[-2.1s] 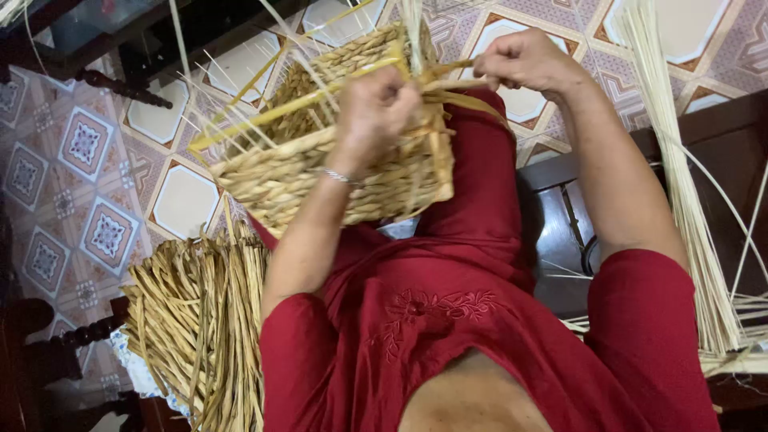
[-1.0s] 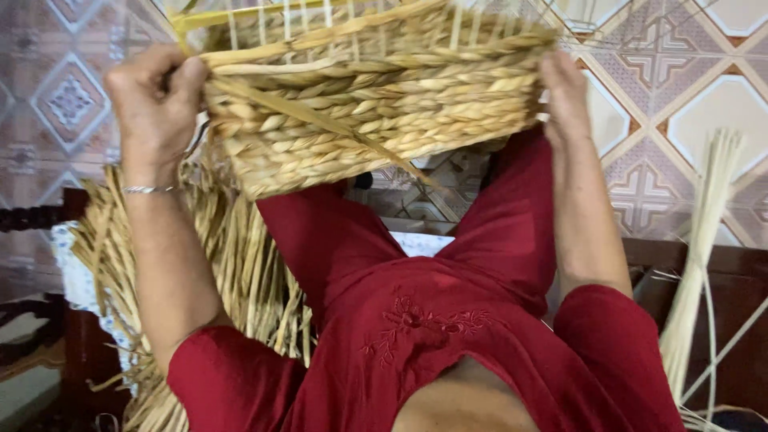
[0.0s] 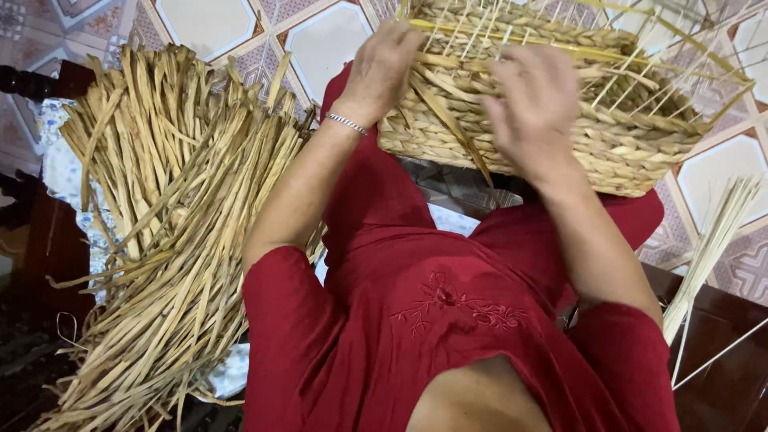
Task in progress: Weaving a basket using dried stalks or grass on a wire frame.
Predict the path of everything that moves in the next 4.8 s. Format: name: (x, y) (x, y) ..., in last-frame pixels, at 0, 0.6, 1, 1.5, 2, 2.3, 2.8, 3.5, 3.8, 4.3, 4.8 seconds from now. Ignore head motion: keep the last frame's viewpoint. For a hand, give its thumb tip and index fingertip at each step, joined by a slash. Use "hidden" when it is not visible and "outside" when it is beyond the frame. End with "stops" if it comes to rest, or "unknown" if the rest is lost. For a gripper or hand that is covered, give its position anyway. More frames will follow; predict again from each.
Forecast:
left hand: (404, 48)/(416, 34) (425, 73)/(436, 41) (438, 79)/(425, 67) (424, 68)/(414, 63) (438, 55)/(440, 53) (424, 71)/(452, 57) (458, 101)/(441, 84) (439, 59)/(437, 55) (438, 49)/(451, 43) (440, 97)/(470, 58) (458, 84)/(461, 71)
right hand: (487, 94)/(497, 69) (475, 63)/(474, 64) (462, 60)/(463, 58) (456, 71)/(478, 71) (441, 118)/(459, 109) (474, 82)/(487, 82) (490, 60)/(503, 70) (474, 92)/(500, 99) (474, 91)/(493, 90) (483, 86)/(483, 80) (496, 80)/(497, 77)

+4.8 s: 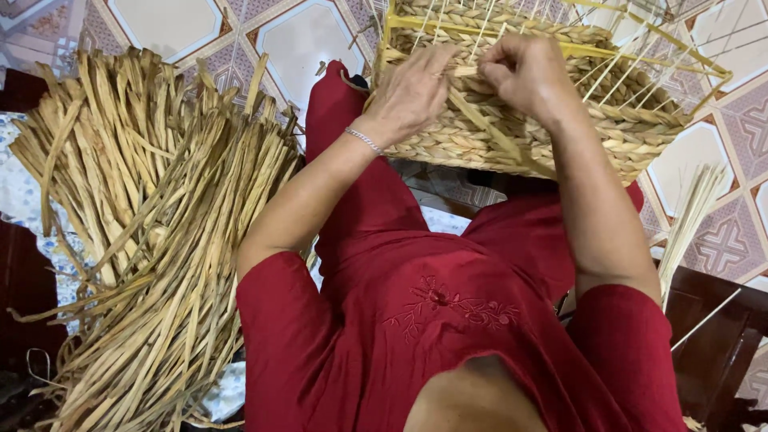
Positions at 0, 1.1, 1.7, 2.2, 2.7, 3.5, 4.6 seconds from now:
woven basket on yellow wire frame: (538, 90) (470, 107) (465, 112) (544, 111) (538, 97) stops
long dried stalk: hidden hidden hidden (479, 108) (553, 115) (588, 109) (623, 99)
left hand: (444, 80)/(447, 67) (384, 61)/(388, 40) (201, 121)/(199, 113) (437, 96)/(439, 92) (452, 65)/(449, 54) (440, 69)/(436, 64) (468, 72)/(470, 57)
right hand: (482, 75)/(482, 72) (453, 93)/(441, 83) (451, 97)/(441, 86) (586, 71)/(565, 63) unknown

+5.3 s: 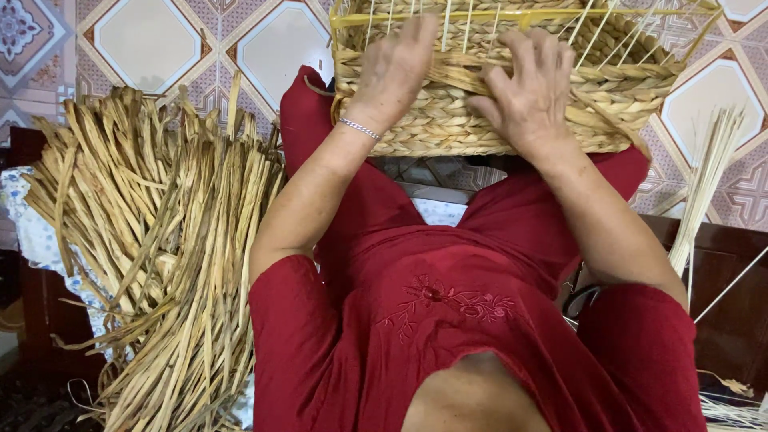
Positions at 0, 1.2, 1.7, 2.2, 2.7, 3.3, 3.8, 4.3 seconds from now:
woven basket on yellow wire frame: (504, 74) (511, 74) (512, 76) (512, 81) (511, 77) (509, 82) (514, 86) (516, 83)
long dried stalk: (582, 101) (589, 100) (595, 108) (597, 137) (600, 145) (604, 138) (631, 70) (621, 85)
left hand: (429, 45)/(420, 9) (437, 75)/(433, 76) (440, 44)/(446, 44) (459, 98)/(481, 62) (460, 77)/(457, 72) (456, 47)/(470, 40) (480, 103)/(496, 69) (495, 76)/(490, 69)
right hand: (463, 94)/(492, 80) (464, 61)/(494, 54) (479, 93)/(497, 77) (481, 62)/(485, 62) (492, 60)/(520, 54) (529, 96)/(548, 87) (508, 60)/(530, 61) (514, 62)/(543, 47)

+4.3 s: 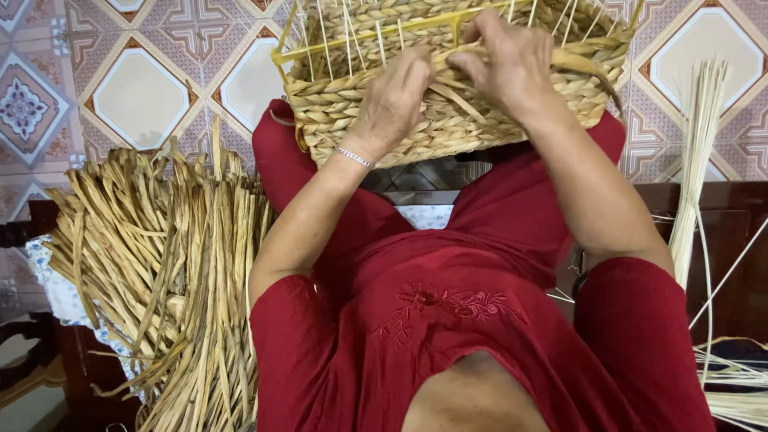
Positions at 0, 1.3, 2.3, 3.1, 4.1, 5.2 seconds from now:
woven basket on yellow wire frame: (456, 78) (436, 84) (440, 75) (423, 82) (413, 96) (409, 90)
long dried stalk: (558, 58) (555, 93) (552, 106) (528, 133) (495, 136) (518, 134)
left hand: (433, 75)/(426, 71) (424, 54)/(411, 41) (371, 103)/(375, 83) (250, 55)/(235, 44) (218, 116)/(198, 103) (341, 172)/(335, 166)
right hand: (452, 58)/(474, 38) (452, 47)/(452, 49) (473, 36)/(457, 25) (452, 62)/(450, 73) (546, 68)/(536, 87) (440, 154)/(434, 140)

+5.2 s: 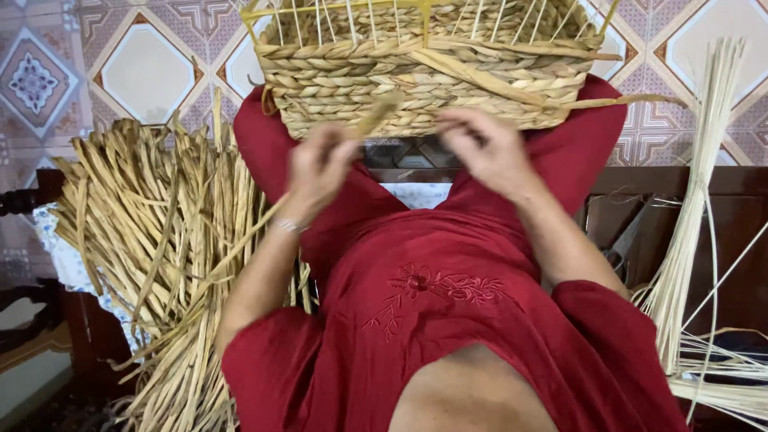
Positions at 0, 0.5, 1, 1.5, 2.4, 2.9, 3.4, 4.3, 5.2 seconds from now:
woven basket on yellow wire frame: (426, 58) (426, 58) (431, 51) (437, 47) (445, 50) (441, 52) (437, 51) stops
long dried stalk: (546, 103) (546, 103) (542, 94) (493, 156) hidden hidden hidden hidden hidden
long dried stalk: (282, 202) (535, 125) (540, 50) (629, 72) (650, 122) (655, 177) (641, 174) (645, 54) (636, 76)
left hand: (351, 143)/(346, 136) (419, 95)/(416, 87) (430, 73)/(438, 59) (428, 73)/(428, 67) (460, 71)/(466, 43) (467, 55)/(463, 48) (467, 28)/(468, 8) (476, 95)/(469, 73) (485, 26)/outside
right hand: (456, 128)/(450, 112) (669, 40)/(642, 22) (633, 19)/(637, 7) (461, 50)/(466, 47) (499, 11)/(510, 21) (486, 42)/(513, 25) (512, 50)/(526, 42) (516, 24)/(533, 29) (508, 59)/(536, 52)

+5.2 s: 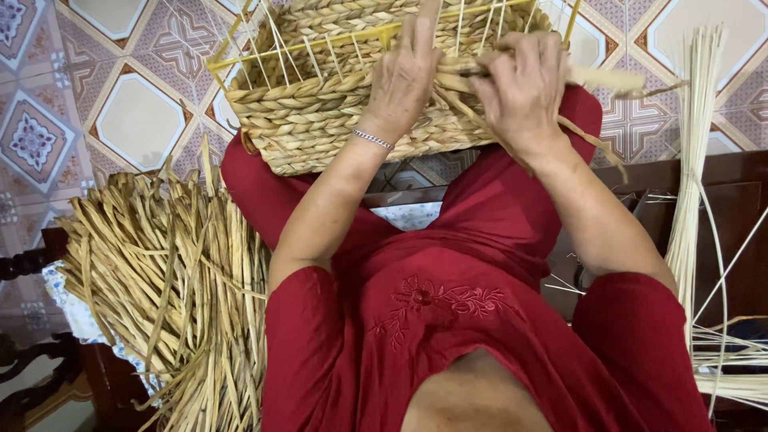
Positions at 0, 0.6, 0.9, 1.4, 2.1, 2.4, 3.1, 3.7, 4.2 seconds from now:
long dried stalk: (588, 78) (581, 81) (579, 81) (567, 60) (504, 61) (518, 67) (575, 59) (593, 70) (531, 61)
left hand: (436, 50)/(429, 3) (430, 71)/(459, 51) (442, 95)/(457, 64) (439, 86)/(461, 50) (446, 85)/(454, 56) (435, 98)/(440, 89) (435, 51)/(441, 14) (446, 95)/(469, 60) (462, 85)/(453, 74)
right hand: (463, 77)/(488, 68) (479, 98)/(485, 79) (453, 78)/(446, 65) (501, 51)/(499, 46) (505, 51)/(503, 45) (456, 76)/(486, 58) (539, 77)/(560, 75) (504, 76)/(528, 76) (483, 72)/(503, 48)

